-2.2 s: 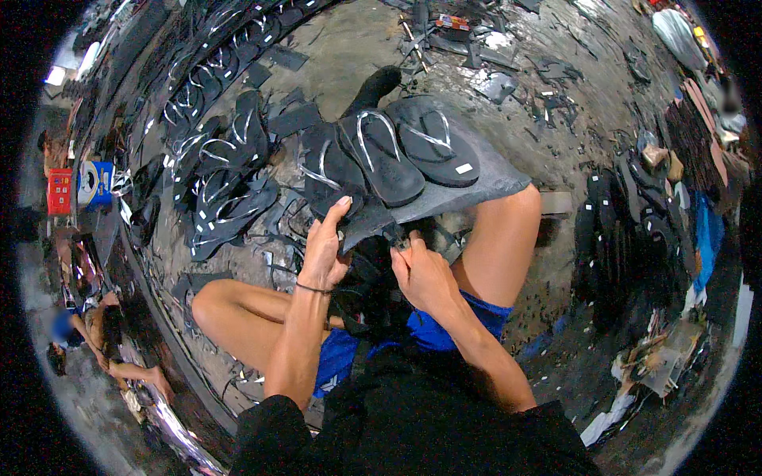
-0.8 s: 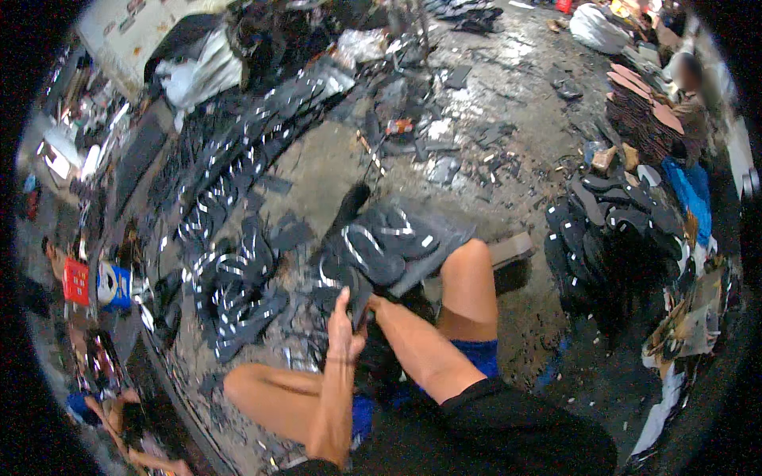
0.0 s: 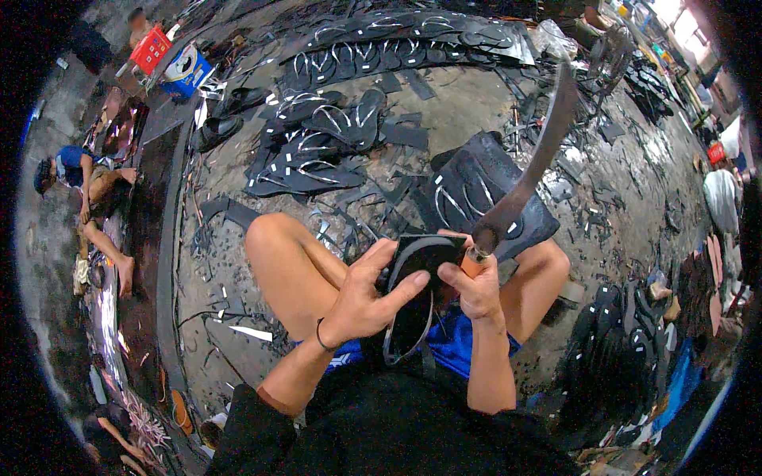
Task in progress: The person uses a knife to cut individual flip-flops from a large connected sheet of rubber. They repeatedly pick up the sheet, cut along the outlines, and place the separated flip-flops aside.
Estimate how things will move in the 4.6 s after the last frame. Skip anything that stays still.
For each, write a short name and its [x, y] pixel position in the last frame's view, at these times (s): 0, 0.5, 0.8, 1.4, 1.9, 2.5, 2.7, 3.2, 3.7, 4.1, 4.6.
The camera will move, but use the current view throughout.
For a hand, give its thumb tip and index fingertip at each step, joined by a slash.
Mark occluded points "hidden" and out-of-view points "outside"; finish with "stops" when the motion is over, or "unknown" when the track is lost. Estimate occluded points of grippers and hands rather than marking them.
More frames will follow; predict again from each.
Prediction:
long knife with orange handle: [526, 184] [423, 177] [464, 203] [468, 219] [438, 300] [409, 273] [363, 295] [358, 311] [349, 268] [442, 261] [419, 263]
black flip-flop with silver straps: [414, 295] [392, 294] [324, 272] [395, 223] [350, 239] [323, 264] [310, 301] [328, 321] [349, 318] [359, 257] [354, 233]
left hand: [422, 276]/[415, 254] [402, 261]/[401, 242] [286, 190]/[288, 186] [389, 272]/[393, 259] [397, 290]/[397, 272] [289, 228]/[293, 215] [280, 244]/[277, 227] [312, 279]/[305, 258] [347, 288]/[339, 262] [366, 303]/[351, 267] [345, 243]/[367, 234]
right hand: [435, 266]/[438, 241] [411, 267]/[423, 236] [476, 261]/[479, 240] [419, 286]/[428, 267] [410, 309]/[419, 296] [424, 330]/[435, 302] [425, 345]/[426, 325] [418, 350]/[421, 328] [421, 300]/[422, 280] [427, 267]/[436, 214] [440, 329]/[457, 303]

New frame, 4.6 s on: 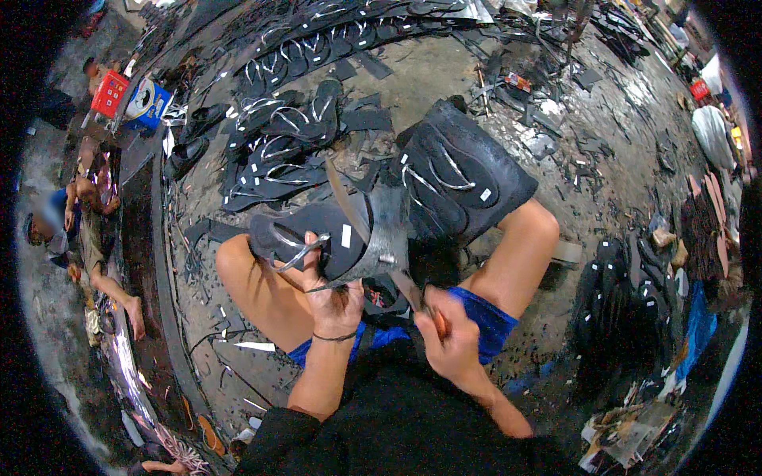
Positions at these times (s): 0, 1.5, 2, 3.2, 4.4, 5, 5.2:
long knife with orange handle: [383, 256] [297, 208] [353, 206] [448, 177] [397, 262] [484, 193] [504, 219]
black flip-flop with silver straps: [312, 238] [318, 333] [311, 323] [259, 188] [310, 299] [295, 192] [295, 192]
left hand: [304, 251]/[325, 237] [312, 347]/[331, 344] [266, 256]/[274, 250] [277, 265]/[284, 248] [324, 310]/[339, 304] [391, 206]/[408, 214] [438, 200]/[439, 201]
right hand: [419, 320]/[432, 291] [317, 235]/[324, 229] [384, 283]/[385, 255] [464, 256]/[459, 234] [413, 331]/[416, 314] [454, 249]/[457, 235] [475, 271]/[477, 260]

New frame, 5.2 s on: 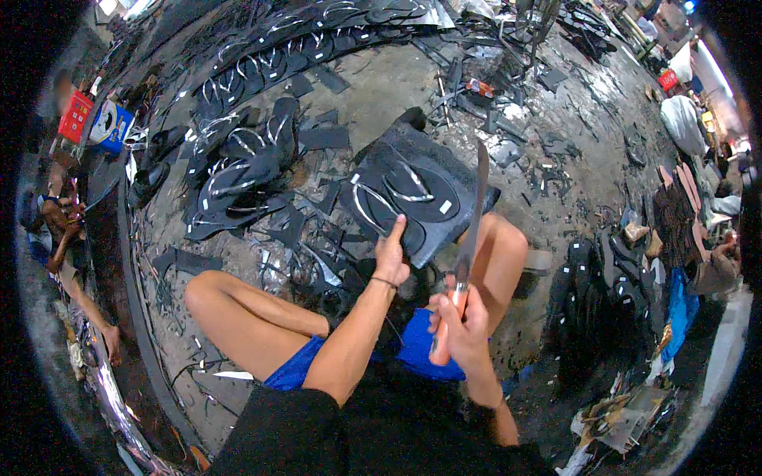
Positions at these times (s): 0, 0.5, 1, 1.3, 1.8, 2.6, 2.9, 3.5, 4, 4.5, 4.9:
long knife with orange handle: [472, 238] [406, 262] [388, 240] [388, 237] [399, 230] [312, 285] [296, 338] [281, 208] [298, 328] [257, 310] [322, 146]
black flip-flop with silver straps: [381, 214] [369, 182] [363, 196] [372, 200] [376, 203] [244, 290] [256, 308] [281, 313] [226, 354] [242, 359] [183, 287]
black flip-flop with silver straps: [417, 188] [421, 187] [416, 197] [422, 198] [429, 198] [378, 214] [378, 214] hidden hidden hidden hidden
dark grey rubber sheet: [438, 184] [440, 206] [436, 220] [443, 220] [450, 211] [357, 237] stops
left hand: [402, 218]/[404, 218] [367, 185]/[376, 197] [361, 205]/[367, 213] [371, 212]/[377, 218] [383, 218]/[389, 223] [271, 316]/[287, 311] [261, 332]/[287, 335] [311, 360]/[309, 350] [194, 281]/[200, 266] [243, 325]/[243, 303] [181, 233]/[177, 205]
right hand: [443, 294]/[445, 281] [403, 327]/[414, 314] [386, 279]/[393, 279] [382, 266]/[388, 261] [395, 233]/[405, 219] [362, 328]/[357, 309] [360, 369]/[351, 347] [296, 265]/[310, 261] [359, 366]/[353, 346] [337, 346]/[331, 319] [371, 227]/[356, 208]

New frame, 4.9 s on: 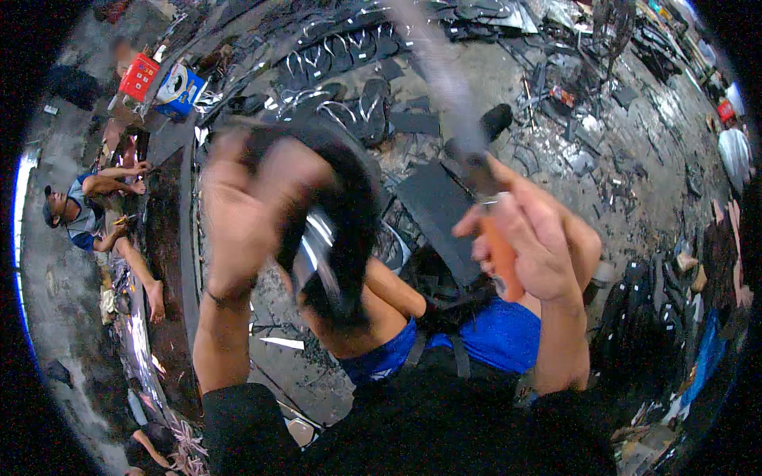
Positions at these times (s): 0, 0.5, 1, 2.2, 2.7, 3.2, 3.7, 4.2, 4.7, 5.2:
long knife with orange handle: [458, 125] [475, 258] [462, 277] [391, 315] [391, 320] [393, 274] [407, 238] [424, 349] [453, 333] [581, 255]
black flip-flop with silver straps: [327, 226] [388, 216] [389, 238] [345, 339] [368, 357] [359, 317] [367, 249] [354, 289] [351, 258] hidden
left hand: [311, 178]/[301, 153] [413, 214]/[419, 211] [412, 250]/[420, 247] [316, 273]/[327, 260] [376, 324]/[380, 310] [399, 313]/[378, 276] [357, 239]/[394, 230] [355, 305]/[375, 304] [346, 266]/[338, 252] [493, 255]/[489, 217]
right hand: [499, 204]/[478, 187] [494, 319]/[504, 302] [487, 333]/[498, 316] [453, 358]/[455, 336] [476, 356]/[477, 326] [451, 301]/[443, 243] [457, 316]/[482, 278] [454, 376]/[456, 357] [465, 339]/[461, 317] [570, 279]/[562, 284]

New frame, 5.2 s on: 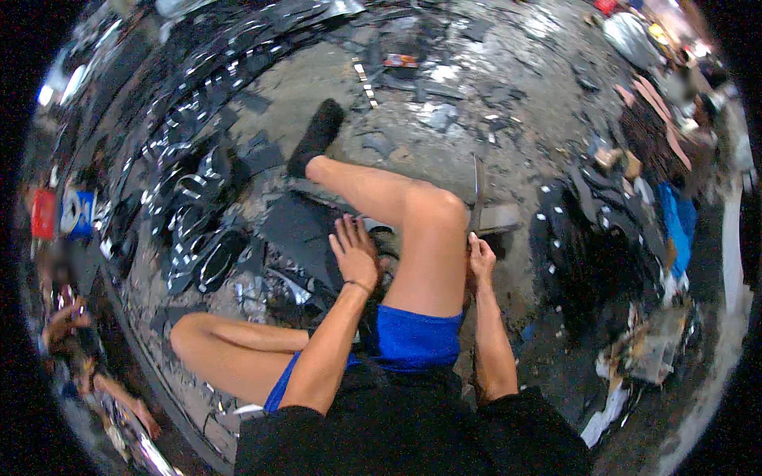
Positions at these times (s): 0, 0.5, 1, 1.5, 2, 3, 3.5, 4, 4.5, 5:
long knife with orange handle: [477, 208] [514, 219] [517, 208] [396, 232] [272, 190] [293, 375] [240, 359] [246, 269] [341, 323] [285, 340]
black flip-flop with silver straps: hidden [230, 218] [260, 231] [275, 242] [310, 362] [267, 406] [279, 408] [233, 355] [243, 295] [263, 343]
dark grey rubber sheet: [307, 234] [254, 217] [281, 227] [250, 209] [250, 359] [207, 381] [221, 369] [204, 311] [247, 248] [289, 324]
left hand: [381, 253]/[358, 219] [247, 278]/[230, 269] [284, 241]/[258, 267] [270, 260]/[285, 250] [249, 343]/[246, 296] [218, 370]/[211, 348] [250, 382]/[233, 343] [291, 403]/[299, 379] [232, 299]/[237, 282] [266, 358]/[283, 343]
right hand: [476, 237]/[472, 245] [510, 241]/[521, 234] [503, 245]/[515, 235] [381, 296]/[386, 271] [313, 315]/[326, 287] [361, 388]/[349, 369] [312, 365]/[300, 345] [295, 331]/[286, 277] [380, 356]/[382, 337] [357, 379]/[353, 367]

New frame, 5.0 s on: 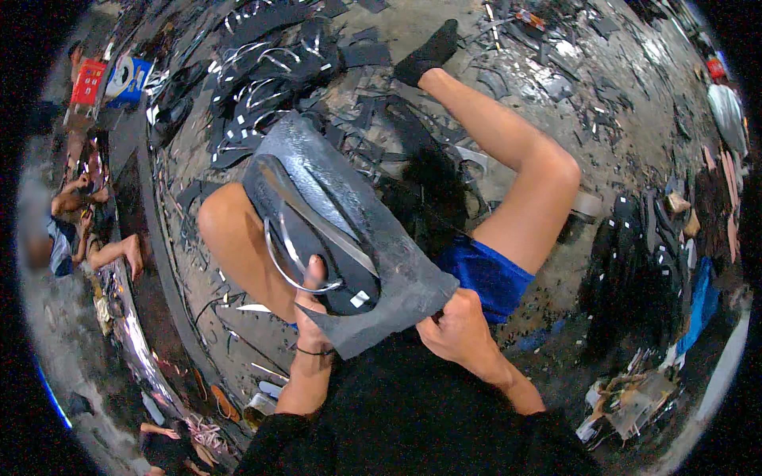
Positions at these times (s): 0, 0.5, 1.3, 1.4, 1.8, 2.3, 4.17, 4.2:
long knife with orange handle: [348, 244] [329, 261] [372, 62] [400, 49] [382, 264] [328, 232] [297, 145] [298, 150]
black flip-flop with silver straps: [317, 242] [313, 266] [278, 209] [267, 193] [290, 217] [311, 255] [269, 243] [273, 248]
dark grey rubber sheet: [363, 226] [353, 245] [400, 252] [400, 252] [400, 252] [400, 252] hidden hidden
left hand: [314, 259]/[338, 247] [305, 283]/[324, 267] [276, 229]/[285, 209] [264, 206]/[272, 185] [279, 233]/[293, 212] [317, 283]/[328, 262] [321, 338]/[324, 305] [326, 302]/[331, 267]
right hand: [415, 311]/[415, 297] [395, 313]/[383, 280] [382, 85]/[389, 91] [432, 103]/[433, 101] [444, 313]/[444, 291] [372, 257]/[373, 243] [378, 236]/[358, 188] [382, 243]/[363, 196]

